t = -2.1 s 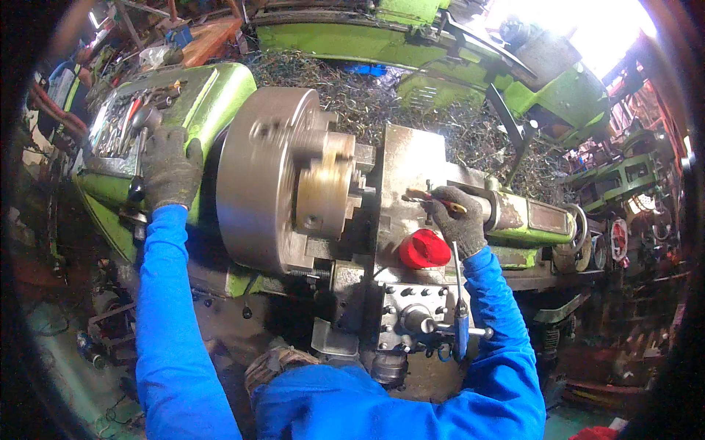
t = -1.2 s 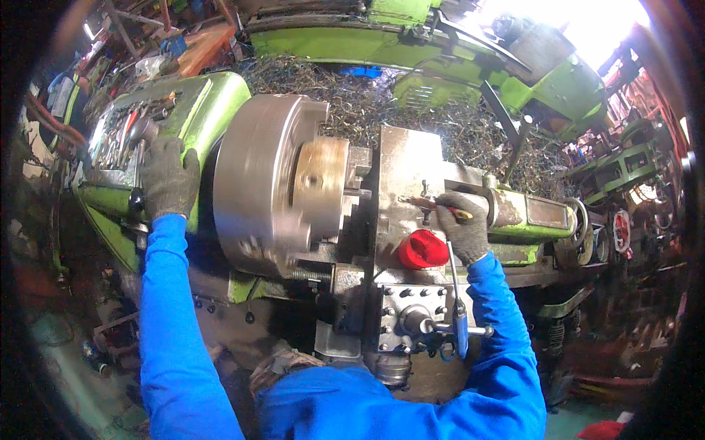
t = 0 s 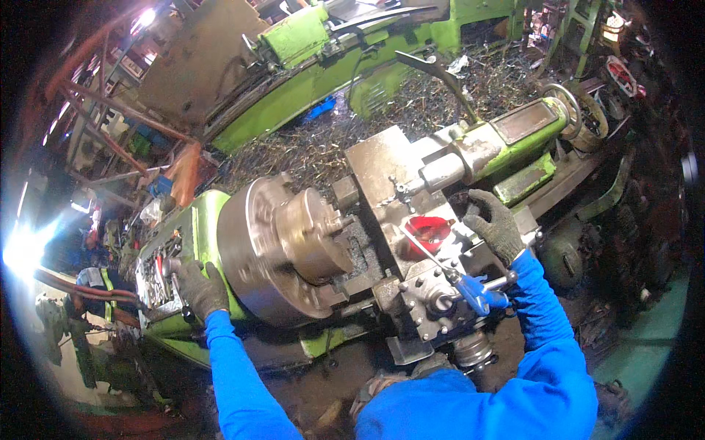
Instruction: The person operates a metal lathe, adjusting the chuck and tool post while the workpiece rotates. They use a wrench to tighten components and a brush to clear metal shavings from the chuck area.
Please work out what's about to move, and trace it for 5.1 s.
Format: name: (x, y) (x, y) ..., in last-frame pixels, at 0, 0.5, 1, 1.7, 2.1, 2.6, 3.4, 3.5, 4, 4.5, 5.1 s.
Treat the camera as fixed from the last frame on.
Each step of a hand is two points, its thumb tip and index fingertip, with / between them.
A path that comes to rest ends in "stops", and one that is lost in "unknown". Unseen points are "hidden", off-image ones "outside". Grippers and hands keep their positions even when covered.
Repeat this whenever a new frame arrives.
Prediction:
small red and yellow handled brush: (424, 228) (424, 228) (424, 228) (424, 228) (424, 228) (424, 228) (424, 228) (427, 234) (457, 219) (463, 226) (466, 229)
left hand: (206, 268)/(196, 269) (204, 263)/(192, 261) (202, 251)/(191, 247) (275, 322)/(268, 317) (424, 319)/(410, 307) (445, 292)/(424, 281) (459, 297)/(440, 292) (453, 301)/(434, 294) (450, 301)/(423, 286) (434, 301)/(403, 286) (434, 300)/(401, 286)
right hand: (464, 220)/(470, 197) (541, 244)/(545, 234) (535, 344)/(539, 340) (526, 382)/(525, 380) (572, 293)/(570, 293) (442, 239)/(437, 212) (427, 229)/(423, 218) (427, 233)/(423, 221) (456, 221)/(447, 212) (456, 233)/(451, 226) (459, 235)/(452, 227)

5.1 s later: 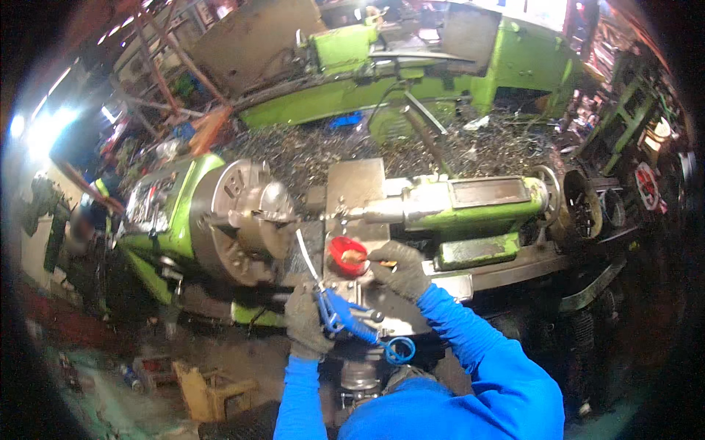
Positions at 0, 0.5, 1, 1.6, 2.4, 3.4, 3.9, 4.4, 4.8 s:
small red and yellow handled brush: (369, 261) (375, 240) (313, 210) (303, 212) (308, 210) (307, 214) (308, 213) (301, 212) (367, 235)
left hand: (335, 313)/(314, 288) (344, 317)/(323, 290) (335, 315)/(317, 291) (334, 309)/(321, 293) (340, 317)/(323, 291) (334, 315)/(310, 287) (335, 317)/(311, 289) (333, 320)/(314, 296) (340, 316)/(326, 298)
right hand: (371, 267)/(369, 258) (387, 235)/(386, 234) (315, 201)/(316, 201) (306, 201)/(307, 199) (312, 193)/(316, 195) (310, 194)/(317, 197) (310, 197)/(317, 199) (308, 197)/(312, 198) (376, 226)/(376, 230)

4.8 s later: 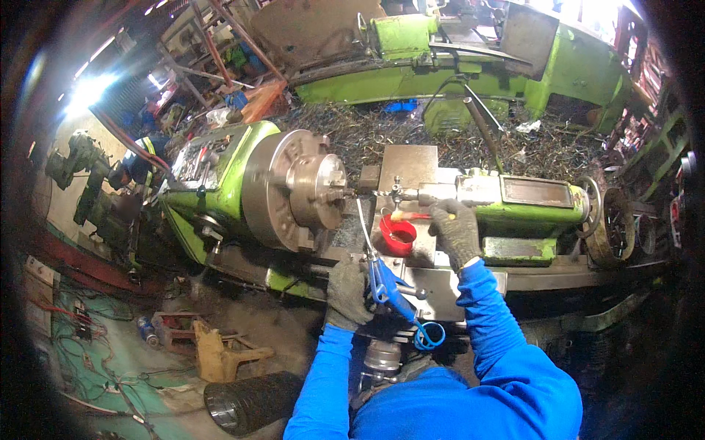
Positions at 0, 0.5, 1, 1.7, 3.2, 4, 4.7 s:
small red and yellow handled brush: (421, 216) (391, 228) stops
left hand: (381, 292)/(370, 272) (388, 282)/(374, 265) (381, 273)/(368, 257) (385, 248)/(382, 238) (381, 282)/(377, 271) (351, 309)/(347, 301) (362, 297)/(360, 286)
right hand: (432, 208)/(430, 212) (489, 311)/(498, 304) (556, 321)/(565, 315) (591, 244)/(597, 235) (608, 199)/(599, 195) (601, 226)/(596, 223) (609, 226)/(601, 225)

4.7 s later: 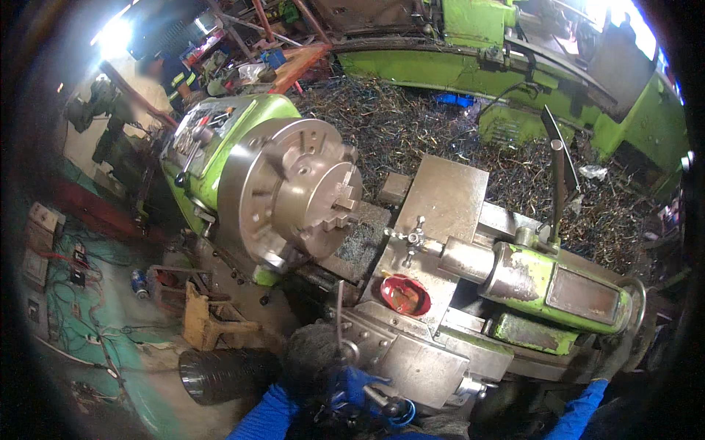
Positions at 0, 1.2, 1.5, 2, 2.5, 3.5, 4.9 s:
metal tailstock handwheel: (632, 313) (638, 307) (639, 309) (624, 301) (632, 309) (626, 301) (634, 302)
left hand: (336, 356)/(338, 343) (363, 366)/(362, 345) (360, 366)/(356, 347) (354, 363)/(352, 343) (358, 369)/(358, 348) (357, 364)/(354, 344) (372, 375)/(368, 353)
right hand: (633, 329)/(627, 321) (644, 294)/(637, 298) (645, 300)/(639, 294) (633, 292)/(626, 298) (643, 300)/(631, 303) (638, 293)/(629, 287) (644, 295)/(634, 296)

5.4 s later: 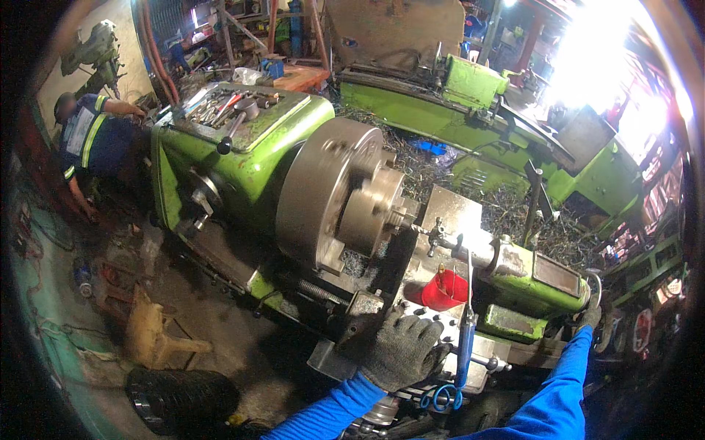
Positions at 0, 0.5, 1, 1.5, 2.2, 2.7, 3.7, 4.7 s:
left hand: (443, 346)/(441, 326) (444, 347)/(445, 327) (438, 345)/(440, 327) (428, 335)/(428, 323) (344, 377)/(323, 363) (286, 416)/(285, 415) (310, 390)/(308, 382) (416, 348)/(417, 311)
right hand: (597, 290)/(587, 295) (598, 301)/(597, 305) (592, 295)/(589, 298) (558, 324)/(564, 322) (451, 336)/(449, 336) (448, 334)/(440, 332) (464, 318)/(458, 318) (587, 296)/(582, 296)

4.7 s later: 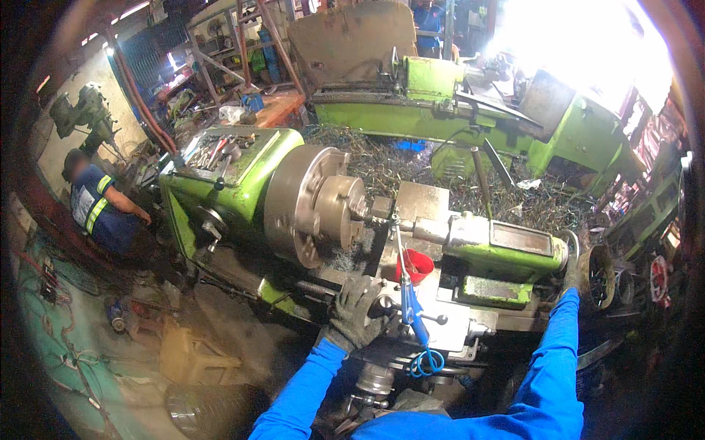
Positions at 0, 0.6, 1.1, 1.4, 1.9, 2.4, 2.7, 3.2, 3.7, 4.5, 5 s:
metal tailstock handwheel: (568, 257) (570, 259) (585, 263) (572, 257) (564, 256) stops
left hand: (387, 316)/(380, 285) (381, 322)/(384, 292) (387, 322)/(389, 293) (385, 321)/(385, 288) (323, 342)/(323, 335) (290, 342)/(329, 318) (214, 371)/(314, 306) (182, 381)/(275, 304) (223, 282)/(272, 258) (211, 300)/(266, 277) (288, 314)/(298, 315)
right hand: (576, 254)/(571, 254) (580, 245)/(571, 248) (592, 252)/(585, 251) (568, 263)/(574, 259) (449, 275)/(452, 272) (439, 273)/(442, 272) (431, 273)/(433, 274) (436, 275)/(439, 273) (444, 280)/(445, 282) (437, 277)/(439, 272) (437, 277)/(436, 277)

